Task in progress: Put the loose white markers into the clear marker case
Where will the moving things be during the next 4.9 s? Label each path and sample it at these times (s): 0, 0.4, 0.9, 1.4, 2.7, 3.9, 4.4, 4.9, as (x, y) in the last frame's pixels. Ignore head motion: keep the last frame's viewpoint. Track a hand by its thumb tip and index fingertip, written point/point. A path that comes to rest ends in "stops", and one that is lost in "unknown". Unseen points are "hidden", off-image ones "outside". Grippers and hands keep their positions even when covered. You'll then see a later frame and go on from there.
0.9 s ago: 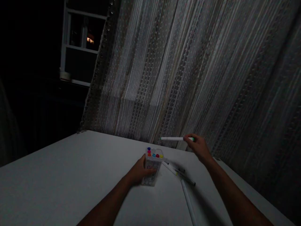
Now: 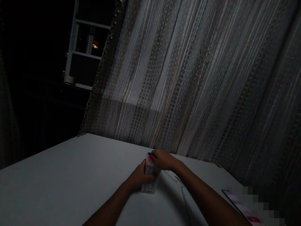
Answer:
white marker with green cap: (165, 155) (158, 160) (158, 160) hidden (158, 162) stops
white marker with light blue cap: (187, 206) (187, 206) (187, 206) (187, 206) (187, 206) (191, 211) (178, 176) (157, 155)
right hand: (151, 156)/(152, 160) (164, 149)/(161, 153) (173, 160)/(168, 159) (151, 163)/(152, 165) (152, 173)/(151, 164) (183, 194)/(181, 189) (173, 158)/(176, 161) (159, 145)/(158, 145)

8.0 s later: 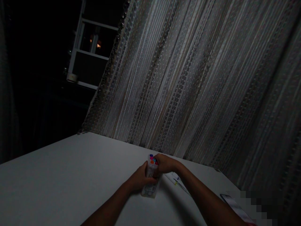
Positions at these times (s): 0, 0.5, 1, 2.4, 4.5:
right hand: (157, 176)/(154, 169) (153, 176)/(152, 161) (149, 166)/(151, 161) (152, 165)/(153, 163) (154, 157)/(153, 161)

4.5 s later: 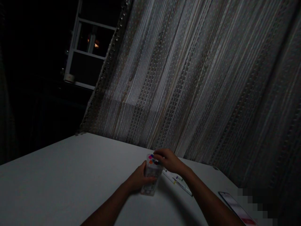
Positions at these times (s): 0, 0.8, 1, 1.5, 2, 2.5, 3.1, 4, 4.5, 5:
clear plastic marker case: (151, 176) (151, 176) (152, 176) (155, 176) (158, 177) (159, 180) (155, 178) stops
white marker with yellow cap: (168, 177) (168, 177) (168, 177) (169, 180) (182, 151) (168, 159) (158, 160) stops
left hand: (155, 179)/(154, 164) (155, 180)/(154, 165) (156, 181)/(154, 165) (160, 179)/(157, 167) (162, 181)/(159, 170) (166, 175)/(159, 160) (160, 176)/(156, 161) stops
right hand: (153, 157)/(152, 160) (160, 154)/(156, 157) (169, 161)/(166, 163) (171, 182)/(170, 180) (188, 148)/(185, 149) (165, 150)/(164, 155) (159, 158)/(155, 161) (161, 161)/(157, 163) (161, 160)/(156, 162) (161, 157)/(157, 158)

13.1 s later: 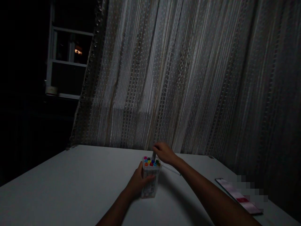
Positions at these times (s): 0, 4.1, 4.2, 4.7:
clear plastic marker case: (150, 178) (149, 178) (149, 178) (150, 171)
left hand: (155, 175)/(150, 162) (154, 182)/(150, 163) (154, 188)/(151, 166) (143, 163)/(138, 157)
right hand: (153, 148)/(153, 153) (144, 169)/(144, 153) (143, 175)/(143, 155) (164, 159)/(153, 164)

